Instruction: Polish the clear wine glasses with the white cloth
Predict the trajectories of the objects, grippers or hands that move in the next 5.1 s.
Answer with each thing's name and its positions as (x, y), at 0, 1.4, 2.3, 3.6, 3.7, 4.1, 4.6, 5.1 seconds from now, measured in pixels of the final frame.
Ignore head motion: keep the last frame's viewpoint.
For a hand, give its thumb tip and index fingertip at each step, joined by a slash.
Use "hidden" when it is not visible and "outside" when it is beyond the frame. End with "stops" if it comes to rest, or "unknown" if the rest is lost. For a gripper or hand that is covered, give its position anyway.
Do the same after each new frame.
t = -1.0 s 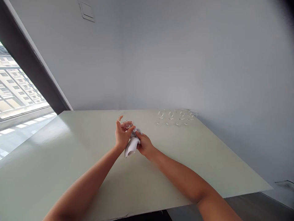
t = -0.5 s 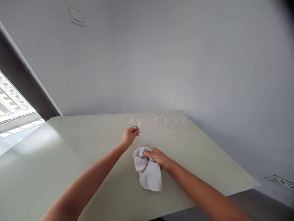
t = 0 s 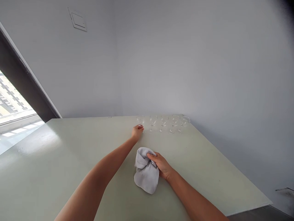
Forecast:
white cloth: (147, 171) (145, 160) (220, 159) (111, 140) (104, 137) (31, 159) (7, 212) (152, 176)
left hand: (143, 129)/(143, 127) (98, 158)/(99, 151) (98, 158)/(99, 152) (117, 141)/(120, 136) (110, 137)/(112, 132) (39, 153)/(42, 148) (19, 200)/(28, 184) (142, 159)/(145, 151)
right hand: (148, 154)/(144, 156) (142, 162)/(142, 154) (210, 158)/(205, 154) (143, 162)/(141, 165) (143, 162)/(142, 166) (143, 164)/(142, 166) (142, 162)/(141, 165) (155, 156)/(149, 156)

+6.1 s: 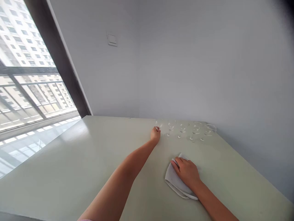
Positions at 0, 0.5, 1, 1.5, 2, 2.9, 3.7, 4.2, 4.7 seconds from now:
white cloth: (180, 179) (179, 180) (179, 177) (184, 174) (185, 177) (180, 178) stops
clear wine glass: (158, 127) (109, 123) stops
clear wine glass: (170, 130) (170, 130) (170, 130) (170, 130) (142, 130) hidden (104, 130) stops
clear wine glass: (182, 131) (182, 131) (182, 131) (182, 131) (182, 131) (182, 132) (126, 143) (90, 140) (92, 139)
left hand: (159, 131)/(158, 128) (114, 125)/(113, 125) (109, 128)/(107, 125) (163, 136)/(160, 129) (145, 134)/(145, 133) unknown
right hand: (174, 162)/(177, 165) (174, 163)/(177, 166) (174, 162)/(177, 165) (175, 161)/(177, 165) (175, 162)/(178, 166) (179, 139)/(181, 134) (127, 155)/(124, 151) (184, 145)/(184, 143) (187, 135)/(189, 136)

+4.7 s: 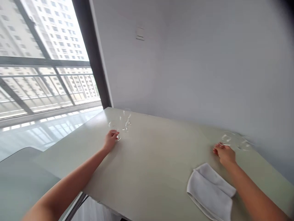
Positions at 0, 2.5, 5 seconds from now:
white cloth: (211, 192) (211, 192) (199, 137)
clear wine glass: (225, 141) (110, 125) (113, 124)
wide clear wine glass: (244, 144) (204, 133) (109, 121)
left hand: (119, 132)/(117, 132) (109, 134)/(107, 129) (103, 135)/(101, 131)
right hand: (213, 143)/(216, 144) (194, 136)/(194, 136) (194, 134)/(194, 130)

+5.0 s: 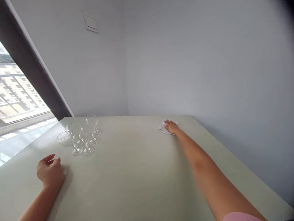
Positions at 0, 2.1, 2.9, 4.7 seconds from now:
white cloth: (167, 128) (200, 157) outside (155, 162)
right hand: (164, 126)/(164, 122) (190, 156)/(191, 150) (94, 220)/outside (157, 148)/(156, 148)

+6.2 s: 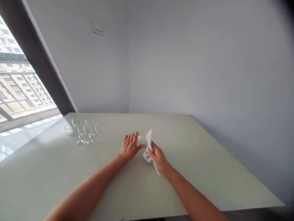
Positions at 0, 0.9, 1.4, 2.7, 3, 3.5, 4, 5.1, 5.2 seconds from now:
white cloth: (149, 150) (169, 136) (161, 156) (150, 163) (151, 160) (155, 159) (171, 140) (156, 137) (154, 130)
clear wine glass: (142, 138) (144, 139) (153, 150) (147, 154) (144, 161) (148, 160) (144, 152) (151, 139) (152, 137)
left hand: (144, 145)/(139, 133) (146, 145)/(141, 134) (151, 158)/(150, 143) (142, 157)/(142, 147) (141, 163)/(133, 165) (144, 163)/(139, 159) (143, 156)/(144, 160) (151, 145)/(151, 146) (152, 143)/(151, 148)
right hand: (148, 150)/(146, 141) (168, 137)/(168, 139) (152, 162)/(148, 155) (151, 157)/(149, 159) (147, 173)/(144, 169) (152, 172)/(148, 172) (176, 149)/(165, 139) (160, 137)/(156, 131) (155, 140)/(153, 130)

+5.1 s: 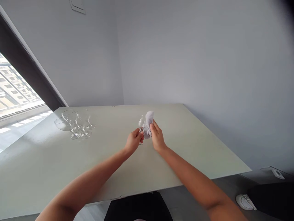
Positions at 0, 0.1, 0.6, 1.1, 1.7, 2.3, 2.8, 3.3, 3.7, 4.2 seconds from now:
white cloth: (148, 125) (146, 118) (141, 131) (142, 135) (143, 135) (146, 128) (146, 150) (152, 132) (144, 137) (144, 137)
clear wine glass: (142, 126) (143, 124) (136, 119) (141, 124) (137, 128) (130, 127) (140, 127) (132, 122) (142, 133) (136, 133)
left hand: (143, 132)/(144, 134) (144, 131)/(144, 135) (137, 130)/(138, 129) (142, 129)/(140, 124) (144, 130)/(138, 123) (137, 125)/(130, 121) (147, 132)/(141, 122) (142, 127)/(131, 118) (146, 134)/(141, 126) (142, 132)/(139, 128)
right hand: (151, 125)/(148, 120) (148, 127)/(145, 118) (145, 131)/(141, 128) (143, 130)/(139, 130) (141, 134)/(141, 135) (147, 130)/(143, 128) (144, 141)/(146, 140) (154, 124)/(151, 126) (142, 132)/(141, 133) (147, 128)/(143, 131)

